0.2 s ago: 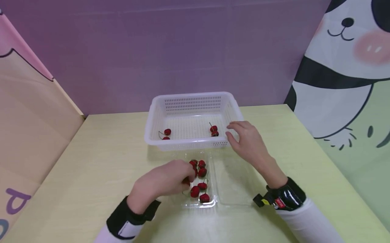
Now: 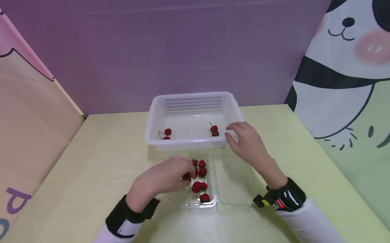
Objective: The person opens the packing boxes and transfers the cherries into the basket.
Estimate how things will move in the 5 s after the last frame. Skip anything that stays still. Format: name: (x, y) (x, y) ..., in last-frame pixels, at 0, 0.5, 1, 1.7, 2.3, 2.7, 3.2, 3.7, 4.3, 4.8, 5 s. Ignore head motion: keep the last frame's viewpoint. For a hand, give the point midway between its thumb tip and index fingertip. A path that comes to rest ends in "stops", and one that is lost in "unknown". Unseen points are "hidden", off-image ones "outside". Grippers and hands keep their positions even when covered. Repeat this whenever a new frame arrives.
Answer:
pair of red cherries: (192, 183) (193, 172) (192, 163) (188, 151) (177, 139) (172, 132) (169, 127) (169, 129) hidden hidden hidden
left hand: (191, 183) (192, 172) (192, 163) (186, 151) (174, 138) (169, 131) (166, 126) (166, 126) (168, 127) (169, 130) (170, 131)
right hand: (227, 132) (225, 134) (221, 137) (208, 160) (203, 172) (200, 183) (200, 185) (199, 186) (199, 187) (195, 184) (196, 184)

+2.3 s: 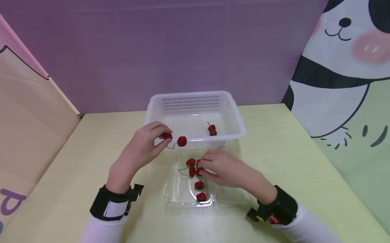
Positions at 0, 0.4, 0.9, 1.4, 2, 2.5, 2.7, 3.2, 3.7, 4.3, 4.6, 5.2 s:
pair of red cherries: (175, 139) (170, 132) (167, 127) (167, 128) hidden hidden hidden hidden hidden hidden hidden hidden
pair of red cherries: (200, 191) (200, 191) (200, 191) (200, 191) (200, 191) (200, 191) (200, 191) (200, 192) (201, 192) (201, 191) (198, 187) (195, 180)
left hand: (173, 138) (167, 131) (164, 126) (164, 126) (166, 127) (167, 130) (168, 131) (169, 132) (170, 133) stops
right hand: (201, 172) (199, 182) (198, 184) (197, 186) (197, 186) (193, 183) (194, 184) (196, 186) (201, 188) (197, 185) (194, 182) (192, 176)

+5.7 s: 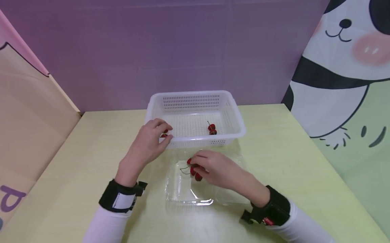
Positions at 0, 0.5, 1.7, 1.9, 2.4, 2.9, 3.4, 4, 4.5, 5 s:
pair of red cherries: (197, 171) (203, 159) (217, 129) (219, 125) (225, 122) (227, 121) (228, 124) (220, 132) stops
pair of red cherries: (191, 166) (191, 166) (191, 166) (191, 166) (191, 166) (191, 166) (194, 167) (189, 174) stops
left hand: (172, 134) (175, 134) (182, 141) (186, 146) (195, 161) (195, 172) (193, 177) stops
right hand: (194, 168) (201, 156) (217, 123) (219, 119) (224, 115) (227, 114) (227, 118) (227, 120) (227, 122) (225, 122)

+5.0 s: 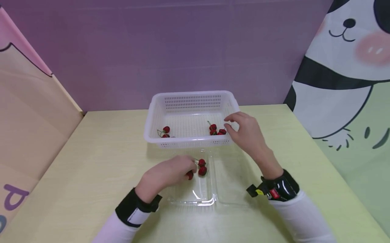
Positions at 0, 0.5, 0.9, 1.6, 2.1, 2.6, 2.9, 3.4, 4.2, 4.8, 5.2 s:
pair of red cherries: (190, 174) (189, 169) (186, 159) (179, 139) (170, 124) (166, 119) (166, 120) (166, 122) (177, 136) stops
left hand: (191, 177) (191, 172) (189, 162) (182, 142) (173, 128) (169, 122) (169, 122) (170, 123) (169, 123) (174, 129) (174, 131)
right hand: (226, 123) (220, 129) (213, 137) (203, 154) (203, 168) (204, 167) (200, 169) (199, 171) (202, 172) (201, 170) (198, 166)

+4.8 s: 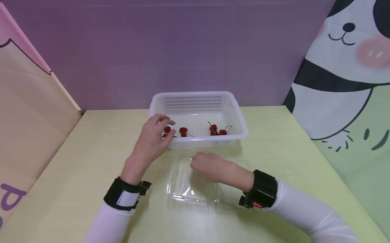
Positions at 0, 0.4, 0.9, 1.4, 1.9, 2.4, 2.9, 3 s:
pair of red cherries: hidden hidden hidden (199, 155) (202, 145) (212, 128) (222, 120) (222, 120)
left hand: (175, 128) (176, 130) (177, 133) (179, 135) stops
right hand: (203, 170) (199, 166) (198, 165) (200, 159) (202, 150) (210, 131) (219, 122) (219, 122)

